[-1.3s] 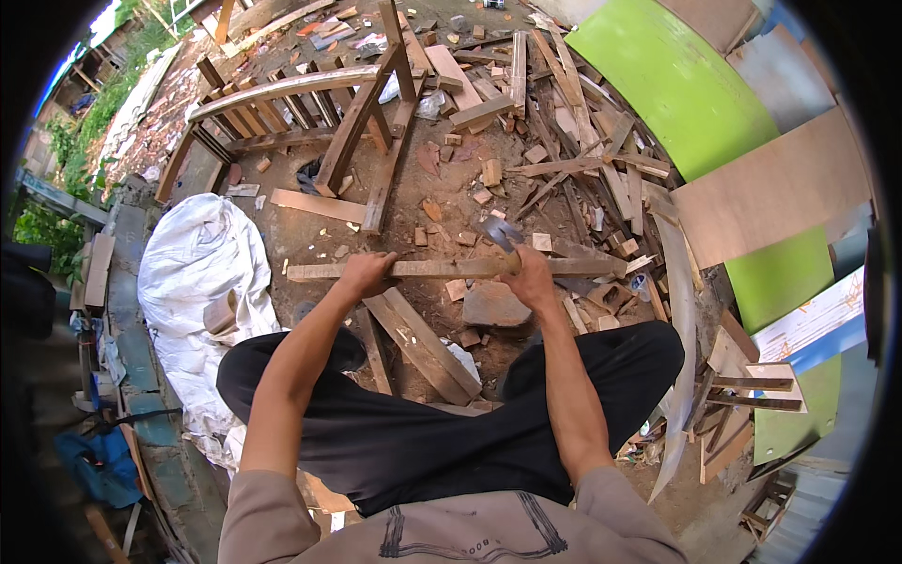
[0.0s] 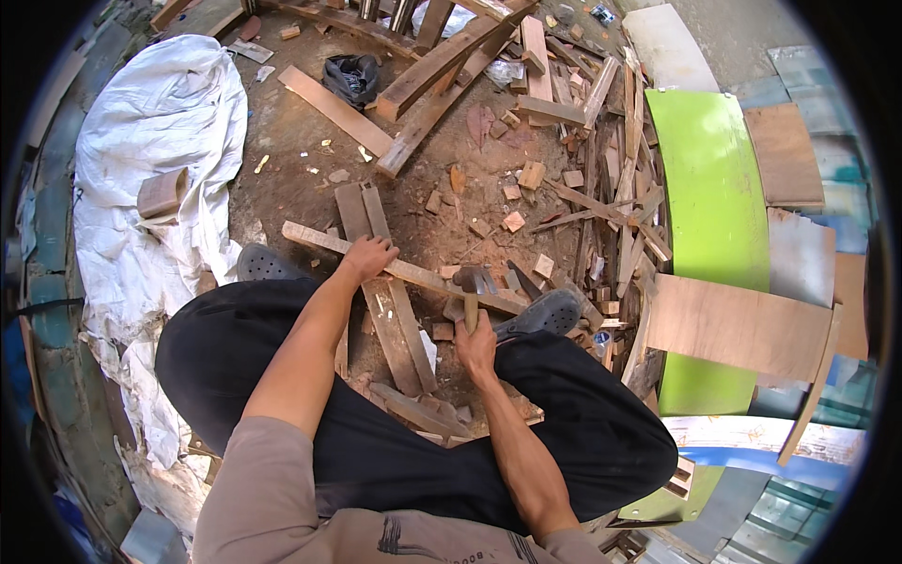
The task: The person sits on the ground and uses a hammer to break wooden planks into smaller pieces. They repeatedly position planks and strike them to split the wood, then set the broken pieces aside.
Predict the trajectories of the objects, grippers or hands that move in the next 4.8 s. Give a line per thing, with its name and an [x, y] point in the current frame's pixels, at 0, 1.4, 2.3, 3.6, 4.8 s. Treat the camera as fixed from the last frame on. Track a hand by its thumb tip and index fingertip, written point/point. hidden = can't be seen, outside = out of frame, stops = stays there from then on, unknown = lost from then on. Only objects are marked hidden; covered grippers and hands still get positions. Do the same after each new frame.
claw hammer with wooden handle: [471, 300] [501, 292] [483, 300] [460, 315] [470, 301]
right hand: [460, 319]/[472, 314] [482, 305]/[487, 302] [469, 314]/[472, 316] [464, 322]/[472, 321] [454, 312]/[455, 324]

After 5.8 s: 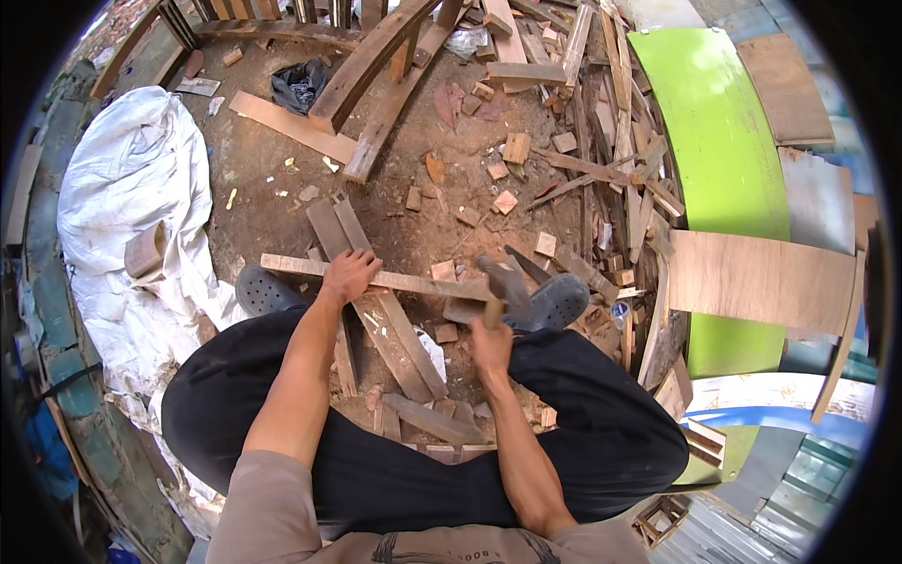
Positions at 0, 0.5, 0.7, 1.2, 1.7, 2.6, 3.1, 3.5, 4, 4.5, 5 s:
claw hammer with wooden handle: [496, 306] [456, 301] [469, 316] [506, 321] [590, 377] [594, 329] [589, 336] [594, 336] [581, 340] [585, 342] [541, 331]
long light wooden plank: [397, 282] [395, 281] [398, 281] [406, 277] [432, 262] [589, 233] [559, 195] [496, 231] [457, 242] [435, 308] [408, 336]
left hand: [385, 294]/[375, 266] [384, 291]/[374, 266] [386, 291]/[376, 265] [392, 289]/[377, 250] [426, 259]/[396, 224] [529, 290]/[517, 246] [483, 294]/[490, 258] [438, 303]/[426, 266] [460, 296]/[440, 278] [391, 340]/[388, 308] [379, 354]/[382, 325]
right hand: [475, 317]/[474, 333] [446, 322]/[450, 330] [448, 316]/[453, 316] [492, 347]/[500, 355] [567, 395]/[577, 408] [575, 330]/[562, 328] [565, 332]/[559, 334] [570, 336]/[556, 328] [556, 349]/[546, 349] [559, 348]/[550, 349] [516, 348]/[521, 352]

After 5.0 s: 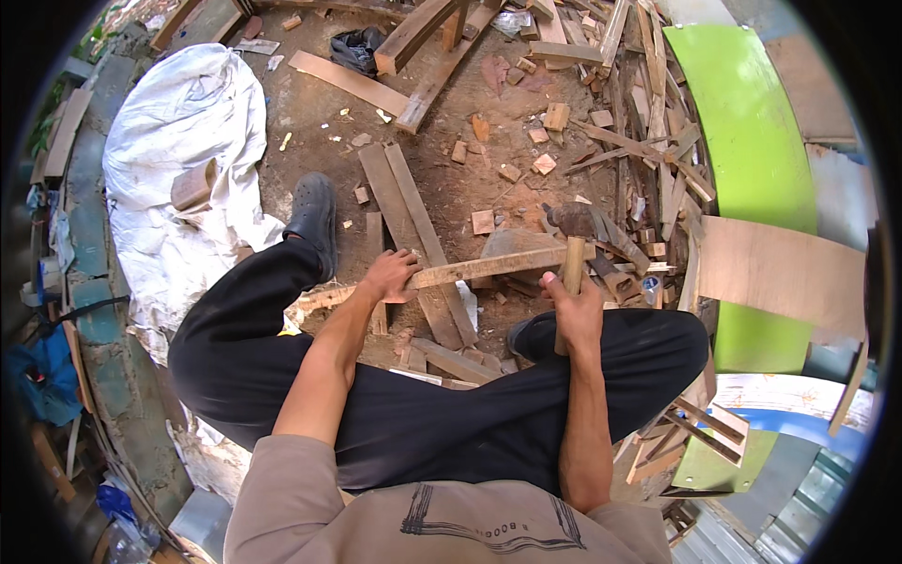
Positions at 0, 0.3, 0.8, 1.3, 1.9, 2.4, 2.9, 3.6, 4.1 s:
claw hammer with wooden handle: [574, 262] [603, 281] [511, 235] [515, 255] [523, 247] [523, 249] [530, 282] [502, 308] [500, 315]
long light wooden plank: [444, 275] [459, 273] [427, 276] [419, 275] stops
short dark wooden plank: [376, 262] [376, 262] [376, 262] [376, 271] [390, 155] [445, 271] stops
left hand: [414, 295]/[420, 268] [427, 289]/[434, 263] [429, 290]/[438, 252] [394, 254]/[372, 258] [401, 144]/[366, 131] [459, 246]/[426, 231] [459, 228]/[432, 242] [480, 235]/[434, 226] [462, 232]/[432, 216]
right hand: [550, 276]/[554, 285] [581, 298]/[587, 304] [507, 261]/[526, 259] [509, 275]/[524, 271] [512, 264]/[527, 263] [512, 268]/[526, 282] [534, 308]/[539, 296] [517, 330]/[522, 303] [521, 332]/[526, 317]

